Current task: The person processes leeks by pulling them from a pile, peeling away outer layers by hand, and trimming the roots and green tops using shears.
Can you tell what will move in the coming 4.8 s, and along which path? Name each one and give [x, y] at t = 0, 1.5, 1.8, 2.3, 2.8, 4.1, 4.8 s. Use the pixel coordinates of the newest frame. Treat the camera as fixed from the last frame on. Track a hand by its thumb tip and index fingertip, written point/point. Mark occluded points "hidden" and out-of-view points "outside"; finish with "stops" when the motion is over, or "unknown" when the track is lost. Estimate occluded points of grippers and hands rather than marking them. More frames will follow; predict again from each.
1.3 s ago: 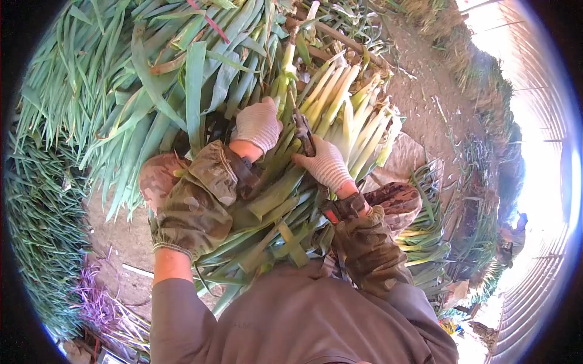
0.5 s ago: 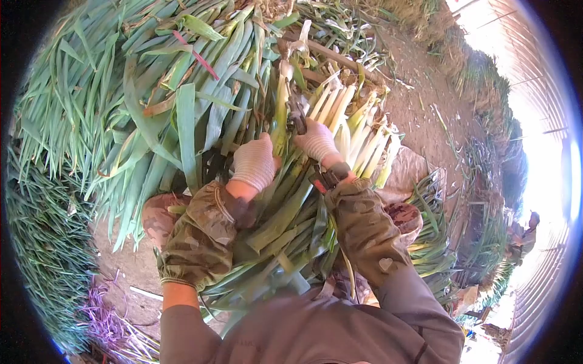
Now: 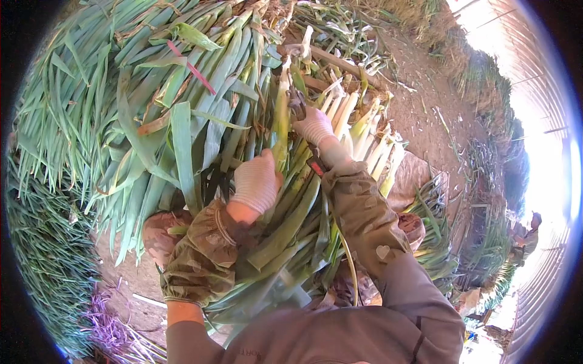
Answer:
metal air nozzle tool with hose: [298, 105] [355, 174] [369, 179] [364, 215] [355, 220] stops
small bunch of leeks: [280, 132] [293, 154] [292, 158] [281, 140] [293, 137] [295, 139] [287, 123]
left hand: [277, 174]/[264, 162] [290, 183]/[276, 163] [281, 194]/[272, 169] [284, 145]/[271, 132] [292, 152]/[286, 132] [297, 157]/[292, 138] [282, 143]/[276, 130]
right hand: [293, 123]/[303, 117] [344, 204]/[353, 193] [354, 205]/[361, 196] [357, 238]/[360, 221] [352, 250]/[353, 228] stops

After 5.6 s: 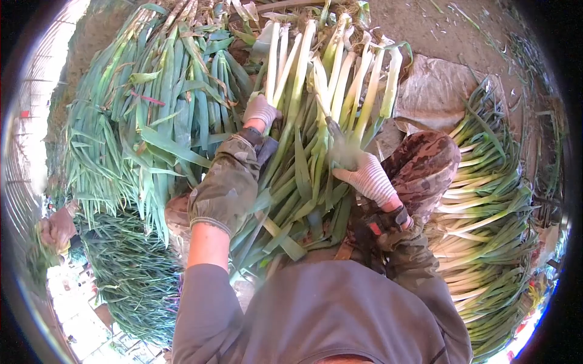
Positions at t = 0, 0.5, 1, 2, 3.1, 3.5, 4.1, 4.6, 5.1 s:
metal air nozzle tool with hose: [335, 135] [339, 112] [347, 121] [326, 102] hidden hidden [368, 167] stops
small bunch of leeks: [272, 98] [287, 86] [291, 90] [269, 91] [248, 90] [88, 6] [379, 8] [385, 183] [458, 173]
peeled outer leek leaf: hidden hidden hidden hidden hidden hidden hidden [339, 164] [196, 45]
left hand: [274, 115]/[267, 106] [288, 106]/[281, 97] [290, 111]/[285, 102] [271, 107]/[276, 97] [254, 121]/[262, 102] [105, 15]/outside [290, 37]/[321, 12] [243, 0]/[281, 3] [260, 134]/[266, 121]
right hand: [336, 173]/[343, 152] [341, 156]/[349, 141] [346, 154]/[354, 138] [325, 137]/[336, 118] [289, 128]/[328, 77] unknown

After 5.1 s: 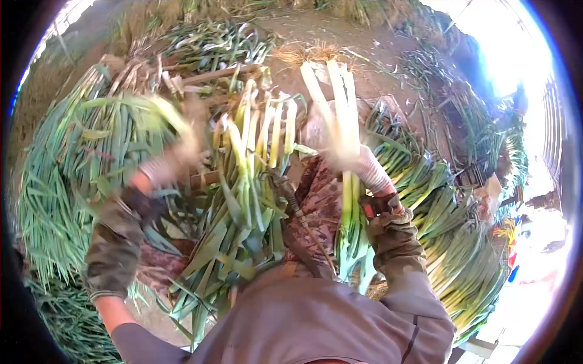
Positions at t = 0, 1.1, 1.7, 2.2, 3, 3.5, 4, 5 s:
small bunch of leeks: [349, 159] [330, 175] [309, 177] [305, 197] [230, 94] [213, 159] [252, 163] [412, 230]
left hand: [197, 176]/[200, 166] [286, 105]/[288, 102] [184, 65]/[165, 48] [167, 90]/[169, 84] [223, 198]/[225, 184] [243, 205]/[243, 205] [223, 160]/[229, 173] [253, 156]/[247, 145]
right hand: [339, 167]/[337, 157] [325, 196]/[320, 176] [305, 194]/[303, 176] [296, 213]/[300, 195] [225, 114]/[208, 105] [217, 189]/[220, 194] [242, 207]/[245, 203] [389, 233]/[390, 239]

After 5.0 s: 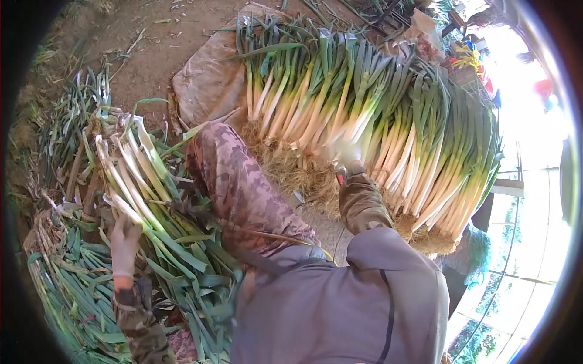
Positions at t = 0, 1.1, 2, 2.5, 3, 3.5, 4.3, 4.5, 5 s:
small bunch of leeks: [360, 123] [337, 135] stops
single leek: [132, 214] [132, 214] [132, 231] [129, 242] [142, 234] [152, 251] [174, 200] [167, 202] [164, 214]
pale leek skin with leaf: hidden hidden hidden hidden [102, 194] [108, 242] [84, 257] [115, 260] [71, 242]
left hand: [138, 225]/[129, 216] [152, 254]/[145, 251] [137, 238]/[139, 237] [102, 229]/[110, 225] [96, 233]/[92, 235] [81, 239]/[84, 230] [87, 276]/[86, 270] [85, 255]/[85, 257] [116, 210]/[96, 202]
right hand: [336, 143]/[344, 145] [280, 127]/[282, 118] [146, 261]/[144, 246] [163, 271]/[150, 251] [164, 264]/[159, 254] [179, 273]/[179, 261] [194, 233]/[194, 226] [191, 236]/[192, 231] [189, 248]/[188, 235]

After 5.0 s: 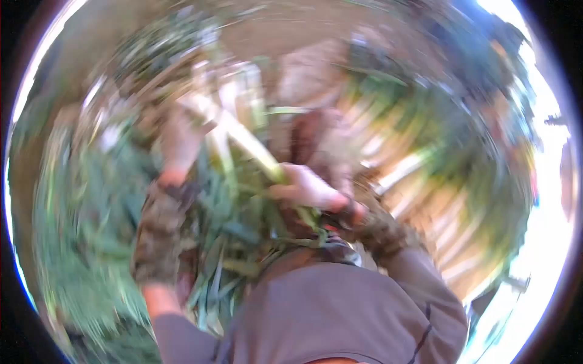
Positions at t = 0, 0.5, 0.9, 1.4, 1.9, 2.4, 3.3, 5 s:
single leek: [258, 153] [195, 59] [299, 132] [375, 102] [448, 140] hidden hidden hidden
pair of long leeks: hidden hidden hidden hidden [215, 150] [210, 155] [160, 158] [206, 136]
left hand: [213, 123]/[192, 106] [168, 126]/[164, 129] [276, 175]/[266, 161] [308, 217]/[305, 204] [237, 183]/[233, 178] [215, 153]/[209, 151] [155, 170]/[159, 160] [123, 119]/[138, 94]
right hand: [270, 191]/[272, 181] [392, 85]/[403, 73] [278, 160]/[274, 165] [363, 138]/[352, 127] [430, 161]/[426, 163] [262, 162]/[263, 157] [194, 144]/[201, 140] [218, 165]/[208, 139]

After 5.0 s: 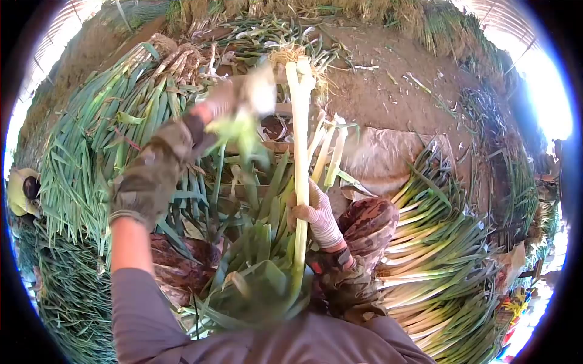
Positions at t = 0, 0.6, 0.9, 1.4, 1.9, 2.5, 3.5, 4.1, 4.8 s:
pair of long leeks: [302, 177] [283, 181] [271, 178] [294, 180] [257, 166] [307, 154] [326, 47] [434, 297] hidden
long green leek leaf: hidden hidden hidden hidden hidden hidden [311, 138] [195, 119] [219, 134]
left hand: [232, 102]/[257, 91] [268, 49]/[279, 64] [245, 59]/[248, 45] [194, 132]/[185, 114] [271, 128]/[275, 127] [298, 197]/[310, 157] [323, 98]/[317, 100] [169, 57]/[160, 45] [293, 189]/[283, 177]
right hand: [296, 207]/[294, 176] [278, 207]/[275, 175] [273, 209]/[270, 173] [286, 192]/[291, 170] [294, 165]/[307, 134] [415, 59]/[394, 27] [485, 37]/[484, 25] [406, 309]/[417, 301] [364, 242]/[375, 231]

